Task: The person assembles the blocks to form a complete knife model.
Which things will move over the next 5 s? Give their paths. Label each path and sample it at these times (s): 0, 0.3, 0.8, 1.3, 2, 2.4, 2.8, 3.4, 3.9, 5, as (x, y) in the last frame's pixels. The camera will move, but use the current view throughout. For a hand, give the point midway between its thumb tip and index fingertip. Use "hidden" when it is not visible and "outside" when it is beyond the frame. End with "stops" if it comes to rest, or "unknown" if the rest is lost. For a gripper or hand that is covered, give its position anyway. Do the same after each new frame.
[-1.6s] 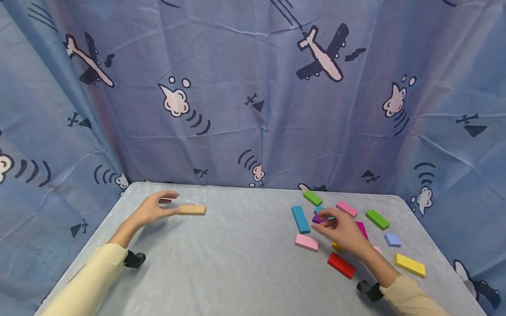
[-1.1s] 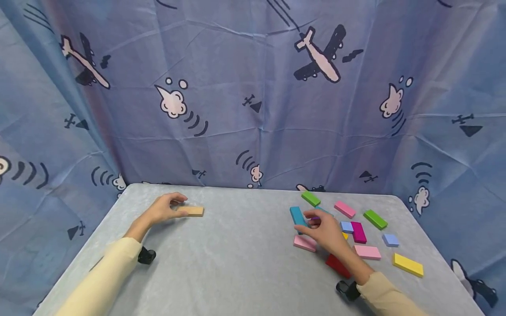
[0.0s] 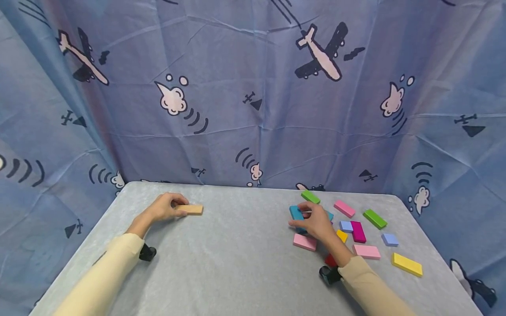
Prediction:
long teal block: (298, 218) (298, 217) (296, 216) (294, 231) (294, 231) (293, 231) (292, 231) (296, 215) (302, 212) (301, 214)
right hand: (303, 214) (303, 216) (305, 217) (307, 211) (301, 228) (296, 231) (294, 230) (301, 216) (310, 214) (306, 213)

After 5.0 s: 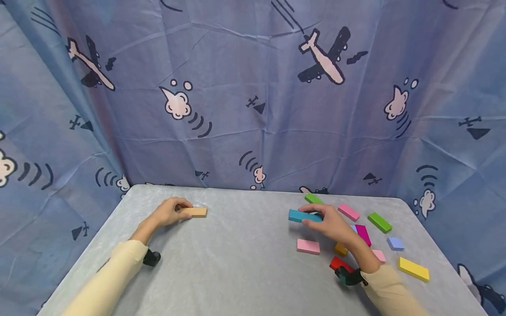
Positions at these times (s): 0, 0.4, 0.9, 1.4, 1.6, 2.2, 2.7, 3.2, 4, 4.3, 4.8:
long teal block: (304, 217) (293, 217) (277, 217) (257, 213) (249, 214) (226, 215) (220, 213) stops
right hand: (309, 216) (297, 217) (283, 216) (264, 213) (256, 214) (233, 215) (228, 213) (227, 213) (227, 213) (241, 211) (279, 213)

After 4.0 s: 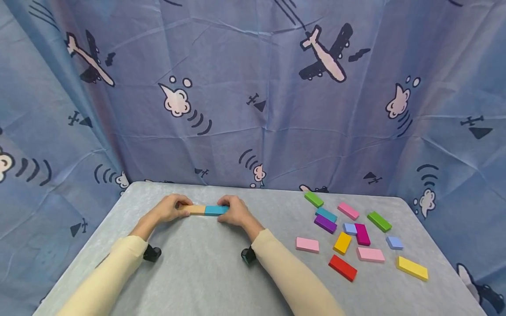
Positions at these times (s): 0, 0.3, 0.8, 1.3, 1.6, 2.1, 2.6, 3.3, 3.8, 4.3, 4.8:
short light pink block: (308, 245) (308, 245) (308, 245) (308, 245) (308, 245) (308, 245) (307, 245) (294, 226) (280, 218) (279, 215) (276, 215)
right hand: (227, 211) (240, 209) (279, 211) (317, 229) (322, 236) (316, 246) (316, 246) (303, 228) (290, 219) (288, 217) (286, 215)

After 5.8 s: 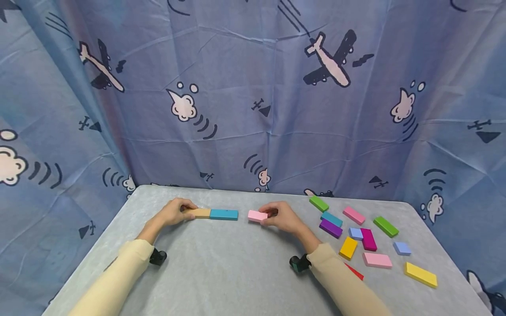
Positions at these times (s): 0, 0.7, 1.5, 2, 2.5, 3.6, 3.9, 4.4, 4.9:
short light pink block: (258, 217) (250, 216) stops
right hand: (269, 217) (261, 217) (258, 216) (258, 216) (278, 209) (343, 239) (361, 248) (363, 266) (357, 274)

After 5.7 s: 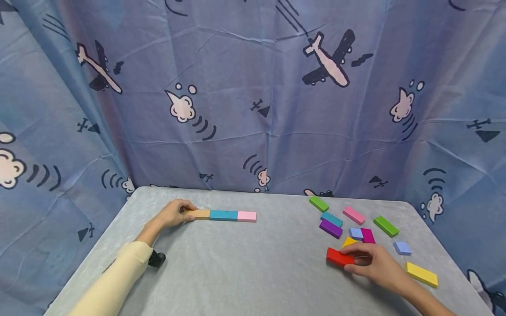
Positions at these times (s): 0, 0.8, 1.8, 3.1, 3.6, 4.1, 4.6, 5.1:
red block: (341, 259) (316, 232) (282, 218) (267, 217) stops
right hand: (350, 260) (324, 231) (291, 218) (277, 218) (277, 217) (307, 212) (335, 223) (341, 230)

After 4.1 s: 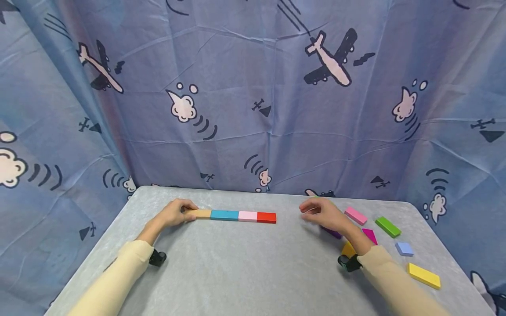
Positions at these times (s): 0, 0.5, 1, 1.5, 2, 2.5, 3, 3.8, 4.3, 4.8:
purple block: (333, 232) (333, 232) (332, 229) (333, 230) (333, 230) (335, 230) (335, 229) (320, 223) (308, 223) (299, 219)
right hand: (309, 212) (337, 223) (343, 231) (342, 232) (343, 232) (344, 231) (344, 229) (330, 223) (318, 222) (310, 219)

